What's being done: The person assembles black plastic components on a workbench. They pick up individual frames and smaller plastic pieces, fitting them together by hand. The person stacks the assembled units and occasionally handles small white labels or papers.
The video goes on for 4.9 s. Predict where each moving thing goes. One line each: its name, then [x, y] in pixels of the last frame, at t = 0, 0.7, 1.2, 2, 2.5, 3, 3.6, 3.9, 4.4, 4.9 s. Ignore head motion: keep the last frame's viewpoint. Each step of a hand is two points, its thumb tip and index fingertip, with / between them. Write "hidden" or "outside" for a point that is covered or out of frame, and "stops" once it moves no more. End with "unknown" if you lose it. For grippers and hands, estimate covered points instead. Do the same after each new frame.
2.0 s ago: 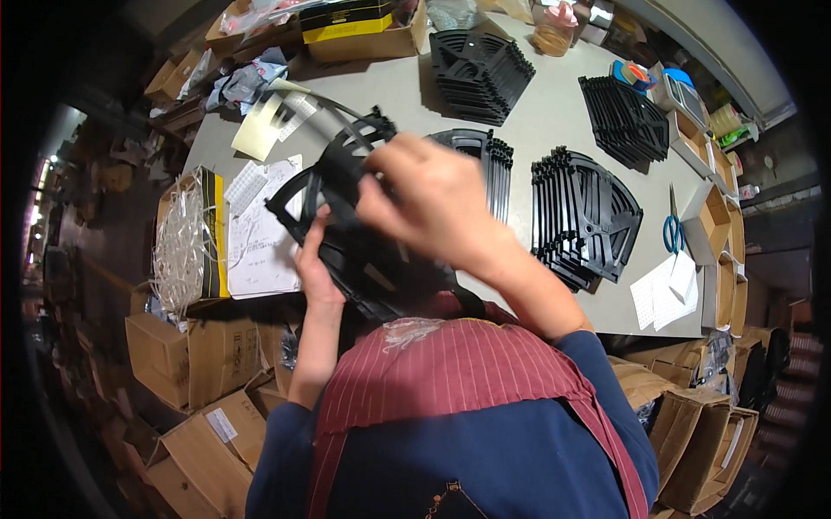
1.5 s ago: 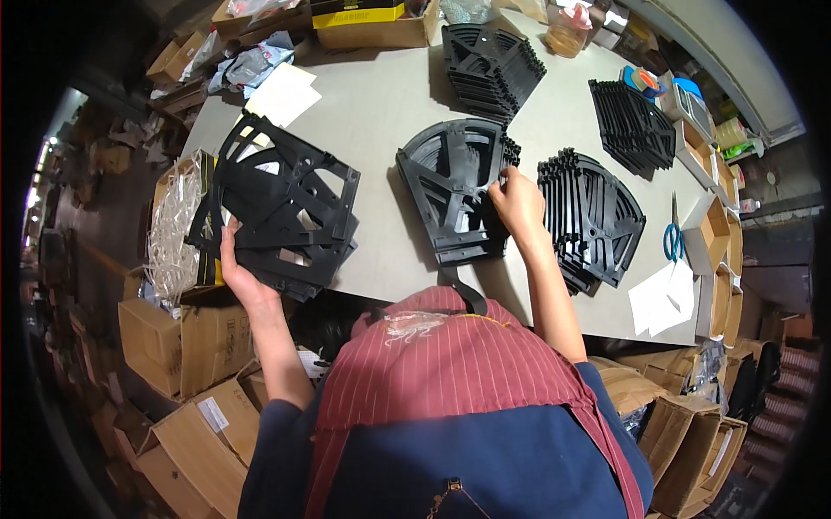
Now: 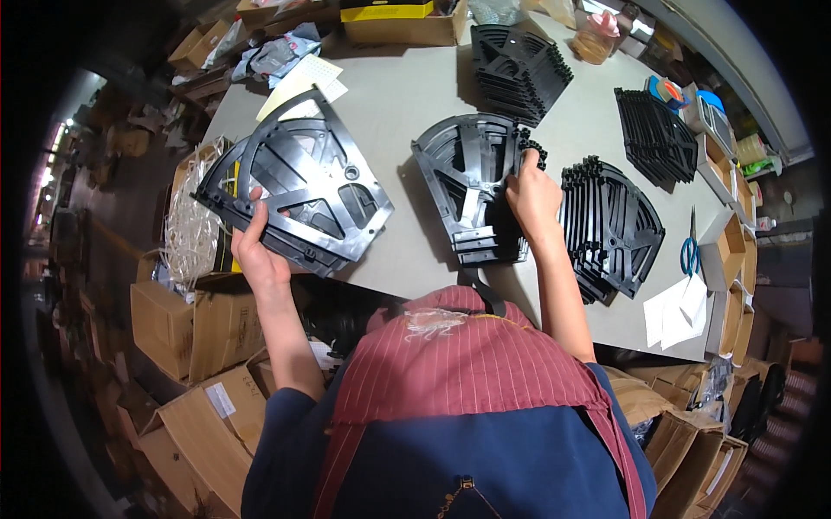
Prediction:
black fan-shaped plastic frame: [470, 184] [482, 177] [500, 166] [500, 166] [500, 166] [500, 166] hidden hidden hidden hidden
black fan-shaped plastic frame: [312, 182] [415, 179] [451, 172] [432, 170] [673, 210] [632, 228] stops
black fan-shaped plastic frame: hidden [358, 214] [371, 205] [383, 220] [358, 194] [422, 181] [464, 186] [386, 151] stops
left hand: [260, 202]/[257, 189] [336, 193]/[337, 193] [343, 183]/[347, 179] [379, 195]/[400, 188] [321, 154]/[352, 165] [469, 138]/[460, 147] [475, 156]/[485, 145] [323, 151]/[314, 137] [281, 177]/[259, 163] [296, 149]/[292, 143]
right hand: [511, 175]/[525, 159] [498, 155]/[492, 149] [524, 157]/[517, 145] [431, 240]/[432, 199] [637, 201]/[650, 185] [571, 205]/[580, 185] [505, 224]/[505, 199] [516, 216]/[519, 193] [636, 226]/[658, 217] [602, 243]/[611, 225]

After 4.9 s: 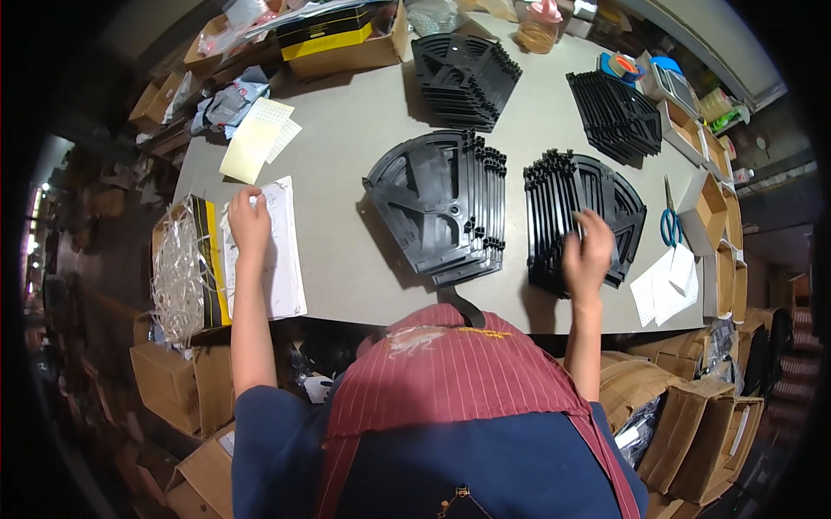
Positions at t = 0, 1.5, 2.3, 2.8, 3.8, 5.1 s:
white sheet of round stickers: [244, 208] [323, 252] [351, 272] [332, 265] [310, 259] [280, 257]
left hand: [260, 197]/[255, 192] [321, 263]/[336, 236] [340, 253]/[341, 248] [336, 257]/[335, 251] [301, 250]/[308, 246] [262, 248]/[265, 239]
right hand: [574, 236]/[580, 217] [354, 265]/[338, 227] [381, 253]/[390, 250] [363, 249]/[354, 238] [355, 167]/[379, 157] [378, 159]/[375, 150]

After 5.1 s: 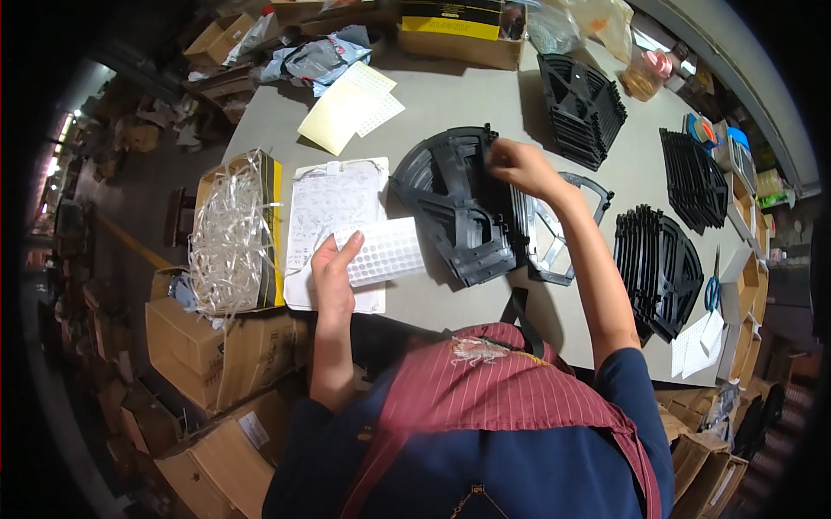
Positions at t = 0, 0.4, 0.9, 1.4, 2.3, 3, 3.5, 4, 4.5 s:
black fan-shaped plastic frame: hidden hidden hidden hidden [445, 199] [445, 199] [467, 197] [575, 237] [582, 233]
black fan-shaped plastic frame: [452, 205] [452, 205] [455, 190] [499, 196] [581, 227] [581, 227] [581, 227] hidden hidden
white sheet of round stickers: [382, 252] [382, 261] [383, 249] [360, 250] [439, 257] [421, 265] [418, 249] [389, 245] [390, 255]
left hand: [358, 236]/[359, 224] [359, 245]/[364, 234] [358, 233]/[360, 220] [333, 240]/[335, 229] [425, 248]/[430, 239] [389, 247]/[401, 249] [379, 232]/[388, 234] [349, 233]/[356, 233] [354, 244]/[363, 244]
right hand: [498, 170]/[495, 159] [454, 166]/[458, 157] [459, 171]/[489, 171] [539, 177]/[558, 159] [460, 236]/[454, 225] [465, 174]/[474, 166] [457, 181]/[481, 186] [574, 224]/[595, 236] [464, 182]/[456, 173]

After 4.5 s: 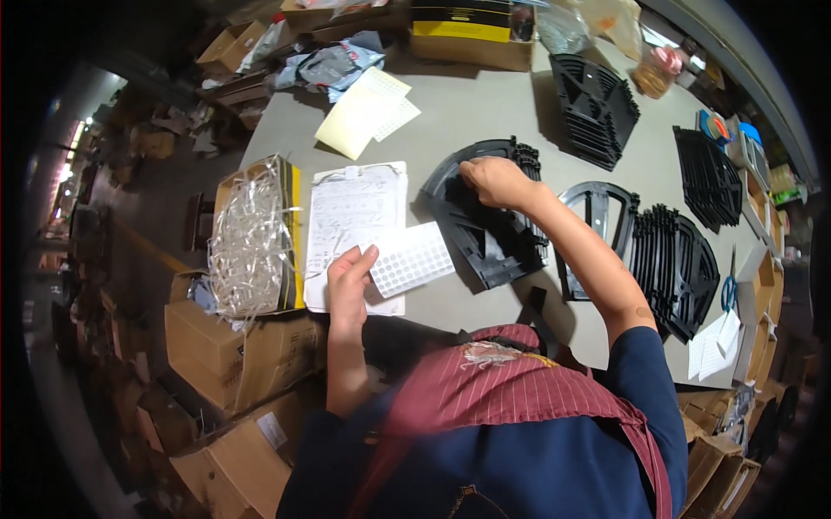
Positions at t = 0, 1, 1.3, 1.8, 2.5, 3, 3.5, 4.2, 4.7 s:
black fan-shaped plastic frame: [475, 214] [470, 194] [568, 216] [591, 234] [591, 234] [591, 234] hidden hidden hidden
black fan-shaped plastic frame: hidden hidden [475, 206] [475, 206] [475, 206] [476, 209] [586, 240] [591, 228] hidden
black fan-shaped plastic frame: hidden hidden hidden hidden hidden hidden [486, 214] [484, 212] [583, 240]
white sheet of round stickers: [408, 258] [408, 243] [402, 245] [485, 274] [459, 272] [455, 275] [442, 268] [442, 283] [467, 278]
left hand: [372, 248]/[381, 248] [367, 235]/[374, 235] [363, 238]/[371, 236] [467, 258]/[475, 255] [419, 251]/[433, 252] [417, 252]/[431, 258] [404, 245]/[416, 254] [405, 263]/[417, 273] [435, 263]/[448, 268]
right hand: [479, 185]/[471, 177] [469, 190]/[491, 186] [572, 203]/[589, 217] [504, 252]/[502, 237] [487, 190]/[486, 189] [475, 213]/[499, 207] [584, 210]/[603, 207] [474, 211]/[497, 199] [581, 232]/[609, 237]

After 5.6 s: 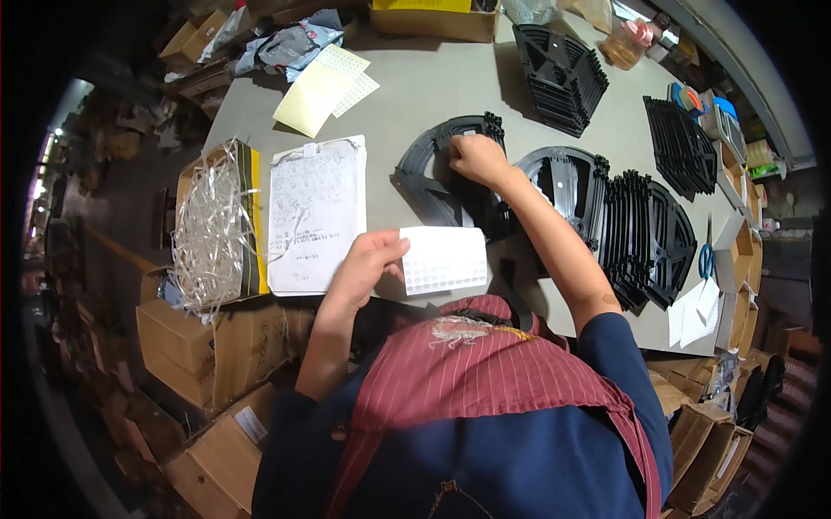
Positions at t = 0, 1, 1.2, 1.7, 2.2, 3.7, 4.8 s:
black fan-shaped plastic frame: hidden hidden hidden hidden hidden [459, 180] [533, 193]
white sheet of round stickers: [443, 259] [470, 249] [458, 244] [432, 250] [409, 263] [390, 256] [392, 257]
left hand: [408, 240]/[419, 249] [428, 254]/[446, 238] [423, 251]/[440, 233] [424, 242]/[429, 234] [406, 243]/[411, 235] [380, 240]/[385, 235] [382, 240]/[386, 235]
right hand: [450, 161]/[458, 155] [517, 210]/[523, 187] [489, 253]/[481, 230] [469, 235]/[467, 222] [442, 244]/[432, 235] [493, 155]/[495, 148] [528, 171]/[553, 177]

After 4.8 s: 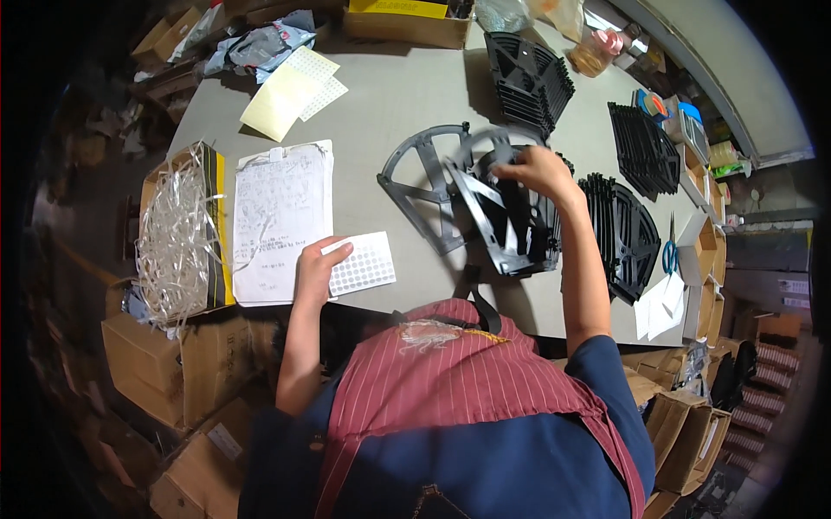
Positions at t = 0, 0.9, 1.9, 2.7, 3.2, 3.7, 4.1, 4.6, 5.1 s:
black fan-shaped plastic frame: [634, 240] [634, 240] [634, 240] [634, 240] [634, 240] [634, 240] [642, 256] [691, 292] [691, 292]
black fan-shaped plastic frame: [500, 197] [521, 206] hidden hidden hidden hidden hidden hidden hidden
black fan-shaped plastic frame: [428, 186] [432, 188] [504, 202] [499, 191] [449, 181] [419, 76] [436, 91] stops
white sheet of round stickers: [360, 263] [359, 259] [274, 191] stops
stack of black plastic frames: [618, 239] [618, 239] [618, 239] [618, 239] [618, 239] [618, 239] [618, 249] [668, 281] [668, 281]
white sheet of round stickers: [673, 296] [673, 296] [673, 296] [673, 296] [673, 296] [673, 296] [673, 296] [675, 306] [682, 262]
left hand: [349, 247]/[353, 241] [348, 248]/[352, 239] [297, 247]/[269, 217] [500, 280]/[521, 235] [476, 272]/[497, 236] [394, 139]/[437, 94] [428, 230]/[458, 202] [507, 250]/[531, 226] [632, 284]/[641, 236]
right hand: [496, 175]/[519, 181] [436, 159]/[450, 144] [509, 185]/[524, 191] [537, 221]/[561, 218] [490, 208]/[520, 202] [431, 90]/[455, 95] [641, 252]/[650, 244] [666, 303]/[668, 299] [678, 286]/[678, 276]

